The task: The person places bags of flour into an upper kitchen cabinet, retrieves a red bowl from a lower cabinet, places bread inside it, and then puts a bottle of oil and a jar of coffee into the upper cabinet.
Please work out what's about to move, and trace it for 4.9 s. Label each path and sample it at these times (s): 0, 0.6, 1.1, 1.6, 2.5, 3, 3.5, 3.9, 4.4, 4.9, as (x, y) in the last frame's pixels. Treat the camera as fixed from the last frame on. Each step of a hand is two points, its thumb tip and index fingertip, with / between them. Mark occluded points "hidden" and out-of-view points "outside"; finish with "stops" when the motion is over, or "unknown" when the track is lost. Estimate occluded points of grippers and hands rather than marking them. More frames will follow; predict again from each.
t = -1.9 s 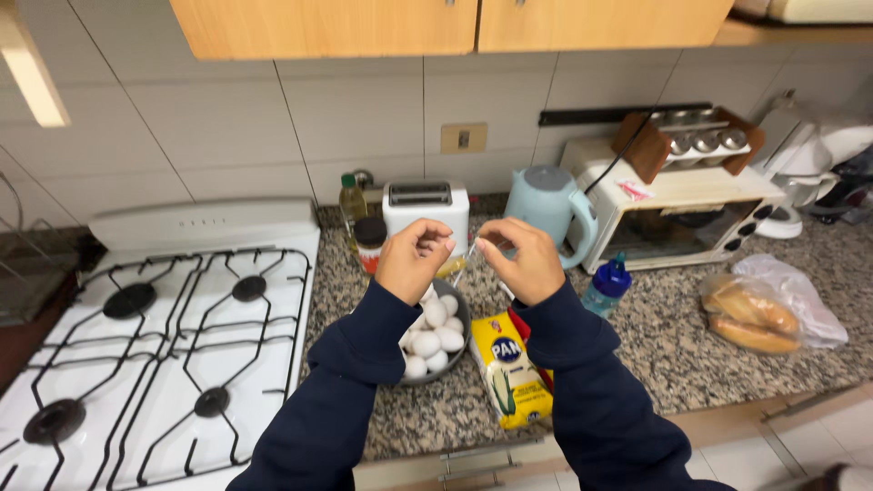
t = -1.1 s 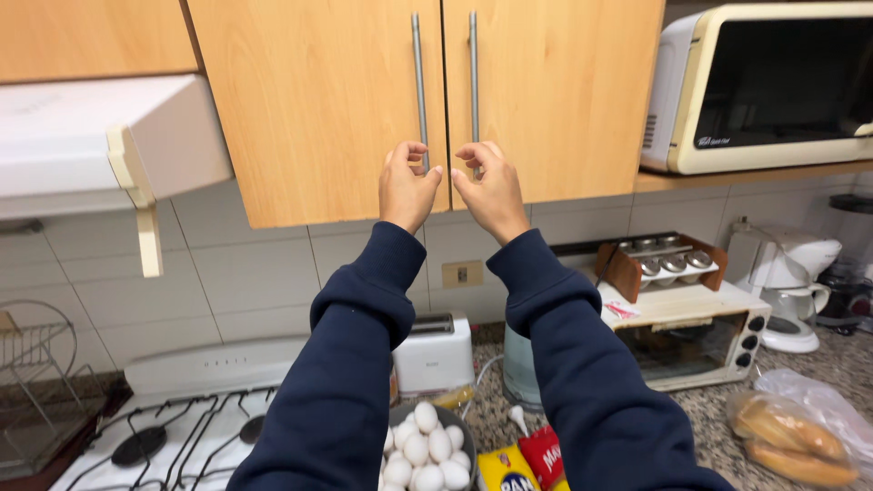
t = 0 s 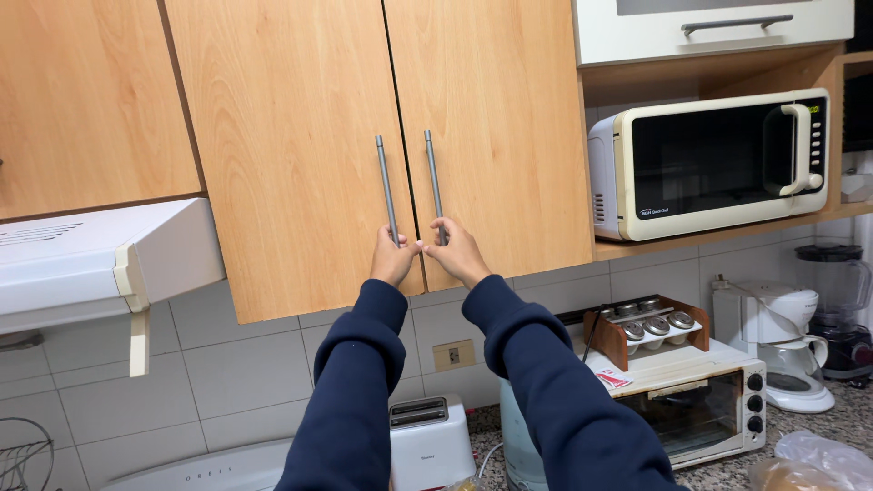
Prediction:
wooden cabinet door with metal handle: (297, 143) (225, 154) (46, 170) (80, 173) (127, 187) (135, 185) (138, 210) stops
wooden cabinet door with metal handle: (491, 130) (503, 134) (568, 136) (624, 138) (679, 143) (681, 146) (652, 171) stops
left hand: (421, 245)/(395, 229) (403, 251)/(360, 243) (264, 282)/(196, 272) (150, 294)/(96, 274) (118, 317)/(49, 272) (108, 320)/(41, 273) (130, 333)/(49, 291) (166, 334)/(97, 297) (260, 342)/(226, 306) (412, 457)/(392, 414)
right hand: (426, 253)/(431, 230) (465, 250)/(476, 223) (569, 239)/(609, 224) (656, 237)/(689, 218) (751, 221)/(757, 211) (761, 216)/(765, 203) (755, 224)/(783, 200) (723, 244)/(762, 213) (616, 289)/(636, 258) (517, 457)/(531, 426)

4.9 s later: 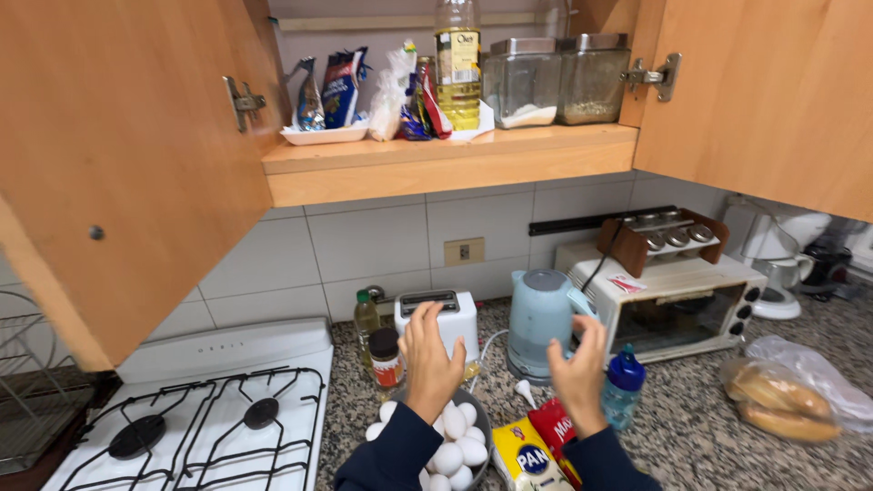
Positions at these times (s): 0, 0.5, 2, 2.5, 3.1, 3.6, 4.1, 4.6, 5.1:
yellow PAN corn flour bag: (531, 460) (531, 460) (543, 486) (548, 483) (555, 481) (561, 481) (569, 477) (593, 480) (554, 438)
red and yellow Maximo bag: (557, 434) (557, 434) (557, 434) (557, 434) (600, 457) (602, 471) (606, 473) (629, 445) (610, 395)
left hand: (459, 343)/(441, 305) (516, 404)/(494, 368) outside/(516, 490) (574, 478)/outside (563, 490)/(554, 487) outside/(560, 484) outside/(567, 480) outside/(577, 477) (559, 467)/(537, 427)
right hand: (555, 346)/(572, 321) (561, 423)/(574, 388) outside/(575, 477) outside/(557, 490) (609, 466)/(621, 455) outside (590, 477)/(595, 482) (607, 478)/(613, 455) (602, 432)/(612, 396)

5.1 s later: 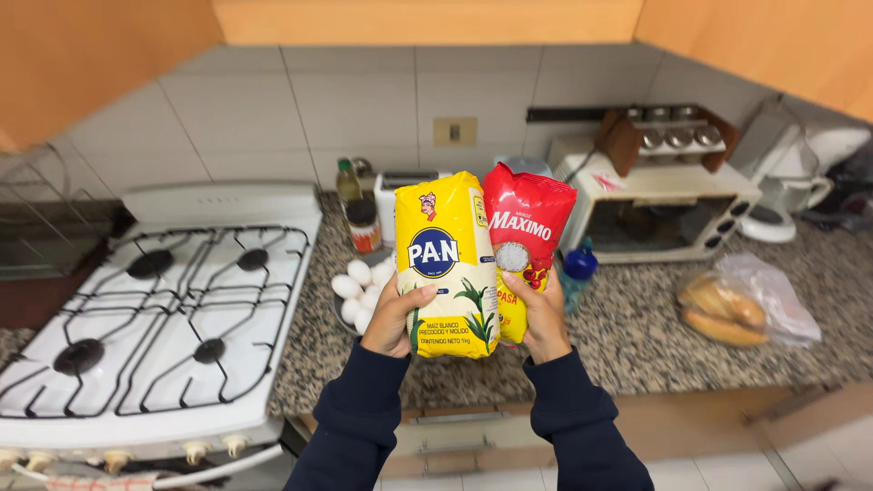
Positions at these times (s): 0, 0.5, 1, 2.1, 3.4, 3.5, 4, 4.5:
yellow PAN corn flour bag: (445, 266) (322, 117) outside outside outside outside outside outside
red and yellow Maximo bag: (521, 250) (442, 108) outside outside outside outside outside outside
left hand: (443, 287)/(438, 260) (339, 143)/(333, 120) outside outside outside outside outside outside
right hand: (499, 274)/(523, 251) (410, 131)/(447, 104) outside outside outside outside outside outside

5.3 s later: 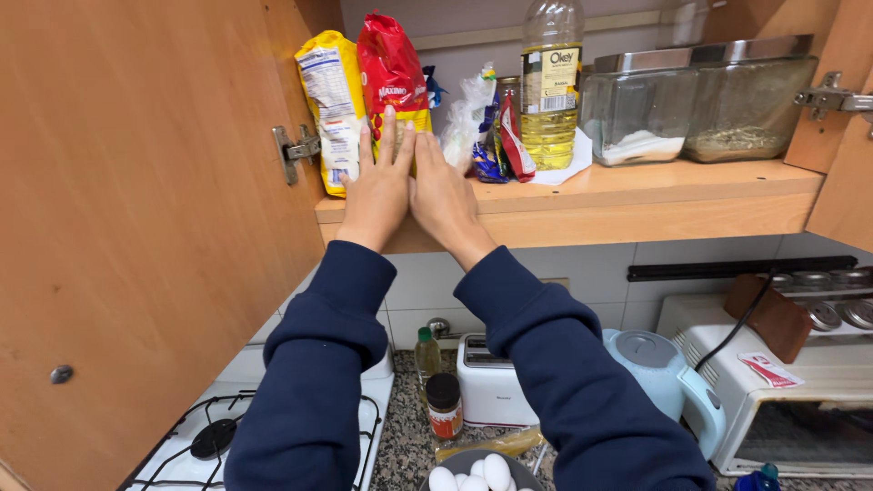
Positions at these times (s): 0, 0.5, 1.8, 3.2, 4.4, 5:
red and yellow Maximo bag: (396, 101) (400, 105) (415, 123) stops
left hand: (405, 180)/(413, 129) (415, 191)/(413, 121) (468, 278)/(436, 220) outside/(489, 458) outside outside
right hand: (407, 176)/(416, 130) (488, 163)/(537, 112) (540, 285)/(563, 239) outside/(667, 478) outside outside

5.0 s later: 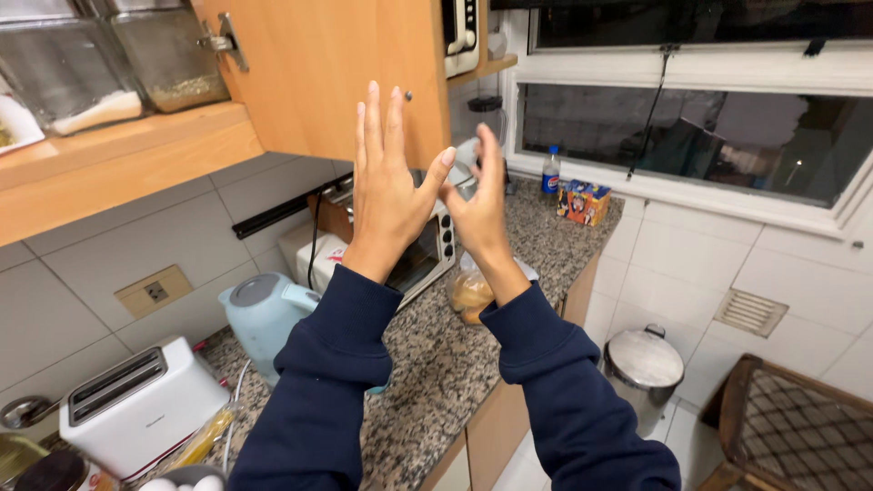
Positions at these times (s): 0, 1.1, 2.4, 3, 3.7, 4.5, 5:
wooden cabinet door with metal handle: (334, 75) (165, 85) outside outside stops
left hand: (450, 151)/(395, 90) (230, 201)/(127, 139) (102, 248)/(37, 188) outside unknown
right hand: (441, 180)/(482, 129) (252, 173)/(256, 140) (23, 171)/(26, 161) outside unknown

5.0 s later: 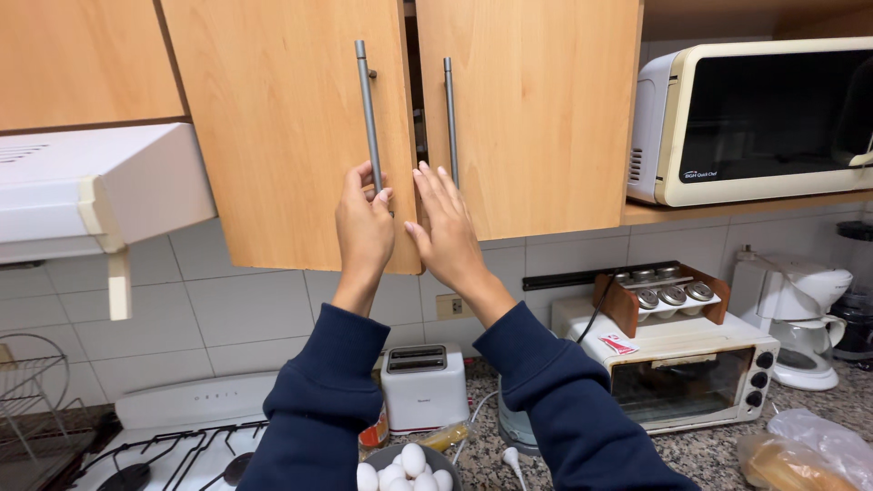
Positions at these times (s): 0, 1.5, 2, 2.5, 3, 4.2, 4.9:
wooden cabinet door with metal handle: (293, 123) (313, 182) (313, 182) (313, 182) hidden hidden hidden
left hand: (382, 194)/(373, 165) (419, 215)/(397, 178) (423, 266)/(405, 224) (423, 362)/(421, 331) outside/(424, 468) unknown
right hand: (408, 223)/(414, 172) (433, 236)/(437, 185) (436, 273)/(445, 223) (467, 367)/(483, 326) outside/(498, 469) outside outside

